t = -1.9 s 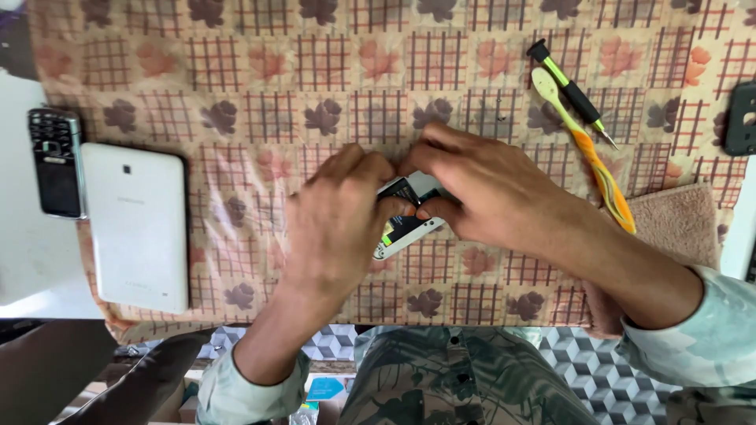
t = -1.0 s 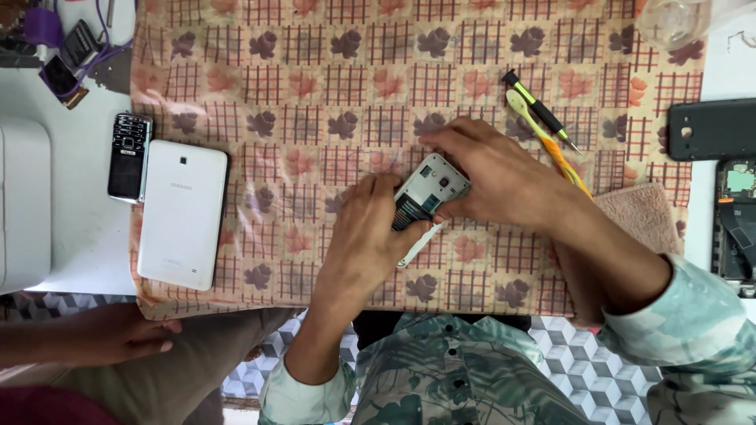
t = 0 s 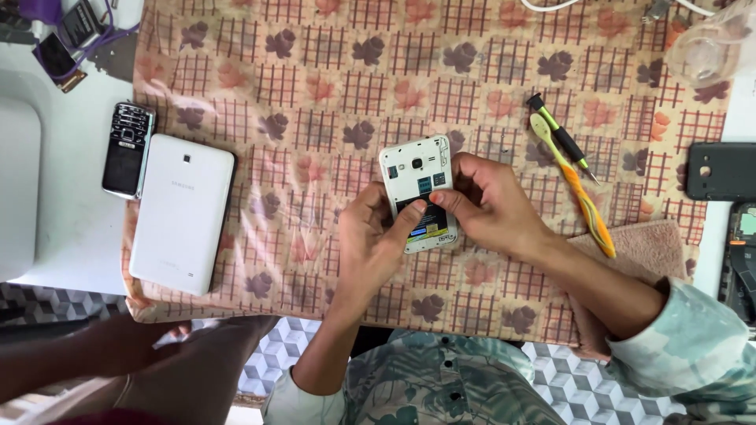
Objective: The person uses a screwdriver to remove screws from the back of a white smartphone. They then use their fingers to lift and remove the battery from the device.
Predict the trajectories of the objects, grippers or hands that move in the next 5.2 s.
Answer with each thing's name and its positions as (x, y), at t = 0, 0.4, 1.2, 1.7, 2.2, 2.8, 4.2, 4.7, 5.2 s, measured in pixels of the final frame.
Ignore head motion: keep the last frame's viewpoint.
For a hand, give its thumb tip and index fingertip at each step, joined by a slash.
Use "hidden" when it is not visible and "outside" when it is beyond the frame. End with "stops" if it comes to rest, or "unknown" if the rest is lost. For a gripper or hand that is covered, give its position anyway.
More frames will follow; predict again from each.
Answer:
white smartphone with open back: (419, 195) (414, 194) (405, 195) (413, 181) (406, 167) (408, 148) (420, 160) (431, 158) (423, 153)
black phone battery with yellow stripe: (423, 217) (418, 215) (415, 215) (417, 202) (411, 191) (408, 175) (420, 180) (431, 180) (422, 175)
left hand: (418, 204)/(412, 196) (411, 202)/(408, 195) (398, 190)/(383, 172) (447, 237)/(408, 173) (440, 224)/(403, 159) (438, 202)/(395, 145) (445, 217)/(429, 156) (436, 202)/(407, 128) (418, 188)/(412, 142)
right hand: (434, 198)/(436, 193) (440, 197)/(429, 192) (429, 230)/(420, 203) (439, 198)/(422, 191) (438, 182)/(423, 178) (436, 153)/(424, 157) (446, 171)/(420, 143) (455, 175)/(433, 145) (436, 204)/(423, 135)

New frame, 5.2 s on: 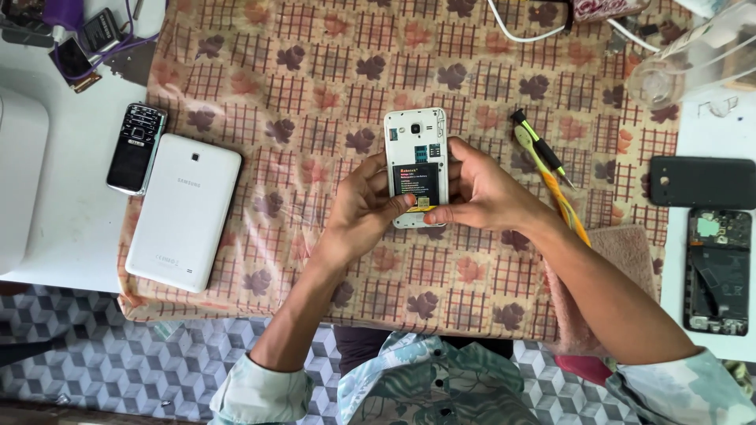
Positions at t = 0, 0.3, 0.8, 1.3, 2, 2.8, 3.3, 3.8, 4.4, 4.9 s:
white smartphone with open back: (417, 168) (412, 171) (416, 186) (412, 187) (415, 179) (404, 193) (408, 217) (406, 212) (417, 227) (428, 228)
black phone battery with yellow stripe: (416, 188) (413, 191) (414, 206) (412, 208) (415, 199) (402, 214) (391, 228) (390, 221) (400, 229) (412, 231)
black and green screwdriver: (542, 148) (542, 148) (542, 148) (542, 148) (542, 148) (542, 148) (542, 148) (542, 148) (603, 110) (567, 169)
yellow and orange toothbrush: (550, 183) (550, 183) (550, 183) (550, 183) (550, 183) (550, 183) (550, 183) (550, 183) (550, 183) (572, 155)
left hand: (412, 199)/(407, 157) (410, 202)/(404, 163) (410, 189)/(411, 179) (406, 186)/(404, 177) (394, 167)/(413, 148) (398, 197)/(403, 168) (408, 234)/(412, 198) (410, 244)/(392, 182) (414, 252)/(411, 197) (426, 241)/(422, 201)
right hand: (429, 214)/(417, 152) (425, 194)/(414, 162) (435, 191)/(421, 191) (424, 200)/(413, 188) (426, 190)/(408, 168) (475, 151)/(476, 165) (547, 187)/(554, 179) (563, 166)/(556, 148) (563, 129)/(562, 115) (534, 162)/(535, 159)

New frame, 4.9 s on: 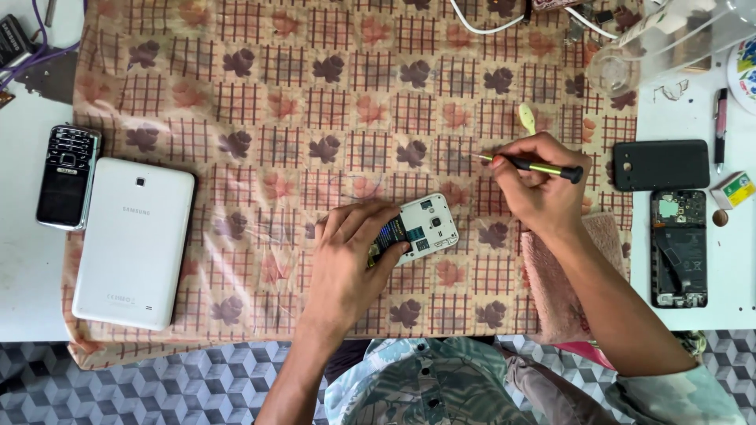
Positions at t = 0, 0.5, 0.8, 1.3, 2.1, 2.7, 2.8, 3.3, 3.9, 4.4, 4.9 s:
black and green screwdriver: (535, 166) (524, 162) (531, 163) (510, 177) stops
right hand: (502, 156)/(502, 154) (495, 158)/(496, 155) (501, 159)/(499, 156) (483, 187)/(477, 181) (484, 187)/(478, 181) (487, 184)/(481, 179) (487, 185)/(481, 178) (484, 185)/(477, 180) (485, 184)/(479, 179) stops

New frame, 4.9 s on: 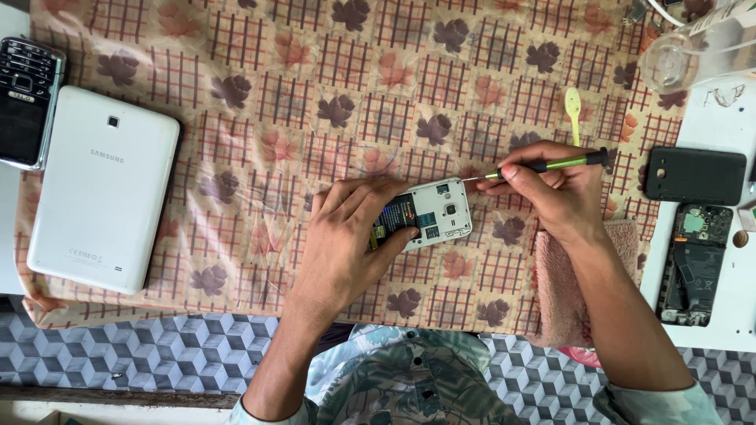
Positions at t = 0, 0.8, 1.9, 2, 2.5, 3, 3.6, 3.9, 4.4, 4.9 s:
black and green screwdriver: (540, 166) (542, 169) (544, 176) (544, 176) (542, 176) (541, 160) (505, 161) (507, 154) (501, 175) (497, 169)
right hand: (508, 166)/(502, 162) (509, 168)/(503, 163) (512, 178)/(510, 170) (512, 178)/(509, 171) (508, 177)/(507, 171) (506, 167)/(541, 138) (495, 165)/(528, 130) (496, 166)/(534, 129) (486, 193)/(531, 154) (477, 188)/(495, 162)

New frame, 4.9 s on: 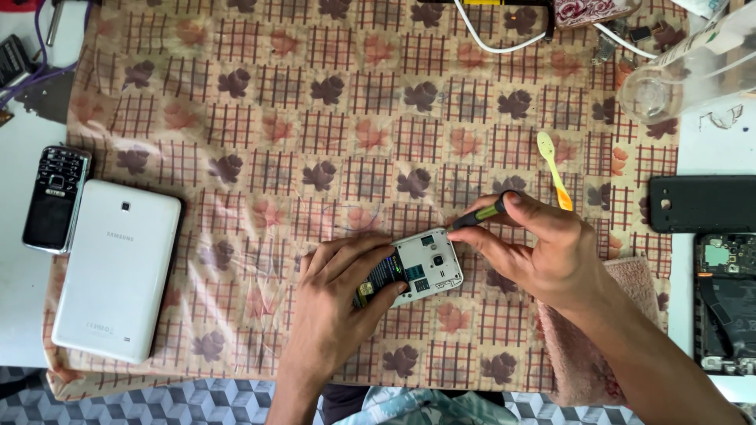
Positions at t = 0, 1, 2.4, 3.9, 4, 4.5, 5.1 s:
black and green screwdriver: (482, 214) (467, 216) (473, 215) (467, 221) (467, 219) (465, 216) (463, 231)
right hand: (467, 233)/(476, 209) (455, 236)/(461, 212) (462, 231)/(484, 201) (465, 232)/(488, 198) (464, 236)/(478, 198) (446, 241)/(477, 216) (462, 238)/(458, 221)

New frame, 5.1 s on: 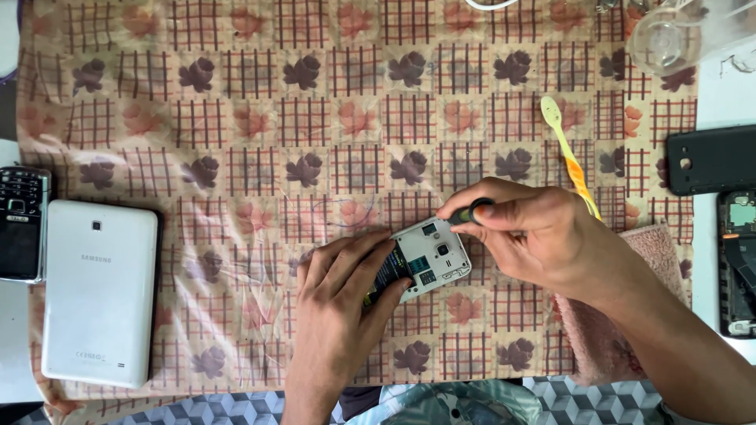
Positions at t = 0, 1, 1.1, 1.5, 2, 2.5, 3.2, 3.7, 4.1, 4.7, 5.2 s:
white smartphone with open back: (412, 262) (413, 263) (414, 262) (413, 261) (414, 261) (410, 258) (409, 256) (411, 260) (407, 258) (396, 266) (397, 253)
black phone battery with yellow stripe: (390, 272) (391, 272) (392, 272) (391, 272) (392, 271) (389, 268) (386, 267) (388, 270) (389, 268) (378, 283) (379, 268)
black and green screwdriver: (467, 214) (465, 220) (461, 219) (469, 206) (464, 217) (465, 195) (453, 198) (455, 202) (449, 202) (536, 120) (488, 181)
left hand: (406, 283)/(388, 242) (406, 285)/(388, 244) (406, 286)/(388, 245) (406, 284)/(389, 243) (406, 285)/(388, 243) (404, 279)/(386, 240) (404, 279)/(387, 240) (405, 281)/(388, 243) (431, 294)/(393, 222) (425, 245)/(414, 228) (417, 220)/(425, 204)
right hand: (466, 220)/(461, 205) (464, 227)/(457, 213) (466, 228)/(456, 214) (448, 242)/(466, 183) (460, 213)/(466, 206) (451, 208)/(468, 163) (444, 218)/(458, 189) (440, 227)/(454, 196) (438, 230)/(450, 214) (520, 143)/(551, 76) (453, 212)/(446, 183)

